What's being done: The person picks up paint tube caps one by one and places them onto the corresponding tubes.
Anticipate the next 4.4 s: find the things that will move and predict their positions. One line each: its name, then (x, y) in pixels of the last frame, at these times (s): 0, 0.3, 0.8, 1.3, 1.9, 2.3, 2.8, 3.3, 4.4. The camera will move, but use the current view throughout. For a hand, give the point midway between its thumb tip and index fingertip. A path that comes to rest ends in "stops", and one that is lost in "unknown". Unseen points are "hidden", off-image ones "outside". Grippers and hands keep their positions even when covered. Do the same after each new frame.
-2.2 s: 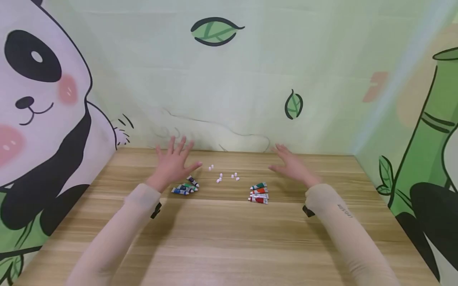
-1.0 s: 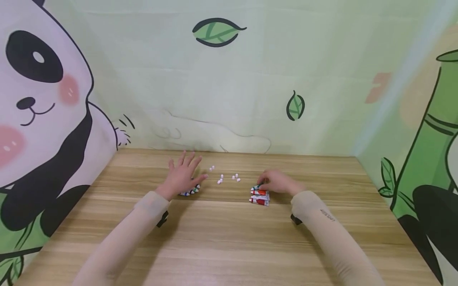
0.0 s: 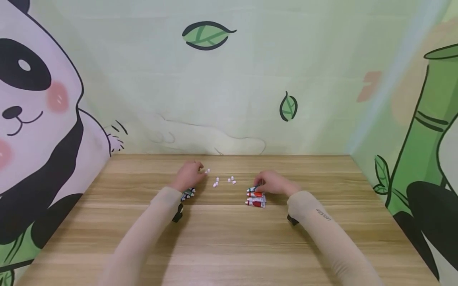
green paint tube: (253, 189) (253, 189) (254, 189) (253, 187) (261, 159) (263, 152) (263, 145) (259, 143) (247, 153)
small white cap: (206, 172) (205, 172) hidden hidden hidden (206, 145) (208, 138) (213, 139) (233, 152)
left hand: (204, 168) (206, 171) (206, 171) (204, 169) (202, 151) (207, 145) (209, 138) (213, 140) (231, 151)
right hand: (251, 185) (251, 185) (251, 185) (251, 183) (258, 159) (260, 153) (260, 147) (257, 145) (245, 154)

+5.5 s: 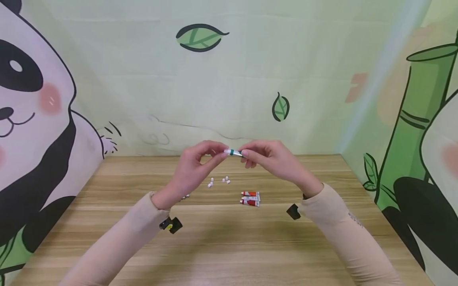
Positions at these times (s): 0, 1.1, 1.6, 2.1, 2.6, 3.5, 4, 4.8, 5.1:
small white cap: (227, 152) (226, 156) (227, 156) (226, 159) (225, 157) (221, 158) (221, 160) (223, 158) (226, 160)
right hand: (237, 154) (235, 156) (236, 155) (234, 157) (235, 154) (235, 162) (234, 164) (239, 159) (239, 160)

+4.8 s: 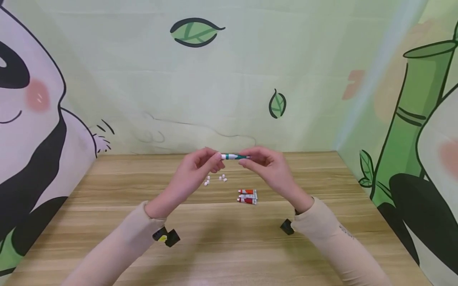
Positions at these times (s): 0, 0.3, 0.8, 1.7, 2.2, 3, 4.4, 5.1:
green paint tube: (234, 156) (238, 159) (244, 159) (247, 155) (249, 147) (249, 142) (248, 164) (248, 170)
small white cap: (220, 156) (223, 159) (230, 160) (235, 156) (239, 147) (239, 143) (238, 165) (239, 171)
left hand: (221, 157) (223, 159) (229, 160) (235, 157) (238, 147) (236, 142) (236, 163) (236, 168)
right hand: (236, 158) (237, 159) (242, 158) (246, 154) (249, 145) (252, 141) (251, 163) (250, 166)

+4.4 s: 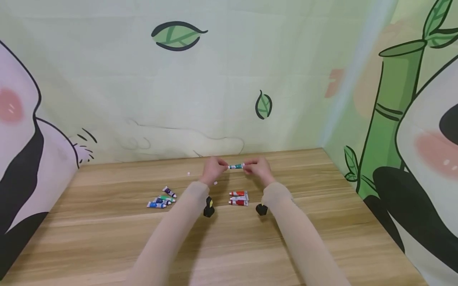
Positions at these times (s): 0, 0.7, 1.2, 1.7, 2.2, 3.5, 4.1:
left hand: (225, 165) (226, 170) (226, 170) (226, 170) (223, 167) (182, 166) (189, 170)

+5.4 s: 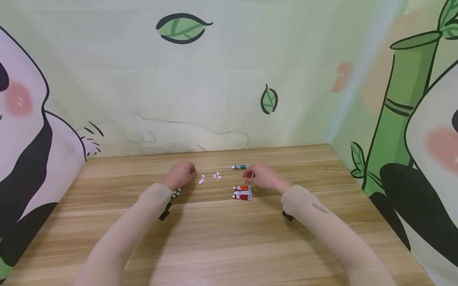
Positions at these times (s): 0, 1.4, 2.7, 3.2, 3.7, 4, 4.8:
orange paint tube: (243, 188) (242, 188) (240, 167) (248, 152) (246, 151) (239, 154) (226, 157)
small white cap: (194, 173) (195, 176) (190, 165) (186, 152) (187, 149) (192, 146) (207, 155)
left hand: (195, 172) (195, 174) (192, 163) (189, 152) (190, 149) (193, 146) (207, 155)
right hand: (240, 177) (240, 184) (240, 165) (246, 153) (244, 153) (238, 155) (228, 158)

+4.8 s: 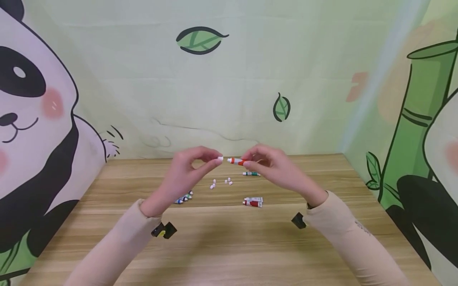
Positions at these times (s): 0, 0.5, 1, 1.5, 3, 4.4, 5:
orange paint tube: (238, 161) (236, 164) (234, 163) (236, 163) (236, 167) (238, 173) (237, 175)
small white cap: (220, 159) (225, 161) (222, 161) (224, 163) (226, 166) (228, 174) (227, 177)
left hand: (220, 159) (224, 162) (221, 160) (223, 162) (221, 168) (226, 173) (225, 177)
right hand: (240, 162) (237, 165) (234, 163) (236, 161) (236, 168) (236, 173) (234, 173)

